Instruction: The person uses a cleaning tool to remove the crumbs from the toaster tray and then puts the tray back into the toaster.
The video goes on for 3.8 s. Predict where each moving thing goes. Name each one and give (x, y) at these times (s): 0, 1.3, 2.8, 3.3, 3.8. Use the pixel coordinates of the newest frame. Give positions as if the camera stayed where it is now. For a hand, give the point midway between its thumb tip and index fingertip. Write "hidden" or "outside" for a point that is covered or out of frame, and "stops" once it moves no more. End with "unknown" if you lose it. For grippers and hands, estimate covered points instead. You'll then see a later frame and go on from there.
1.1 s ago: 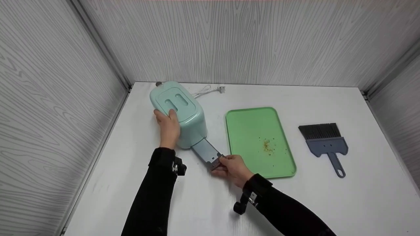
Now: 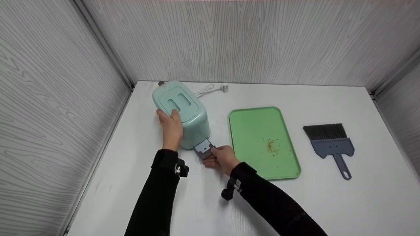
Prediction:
right hand: (207, 148) (202, 139) (205, 133) stops

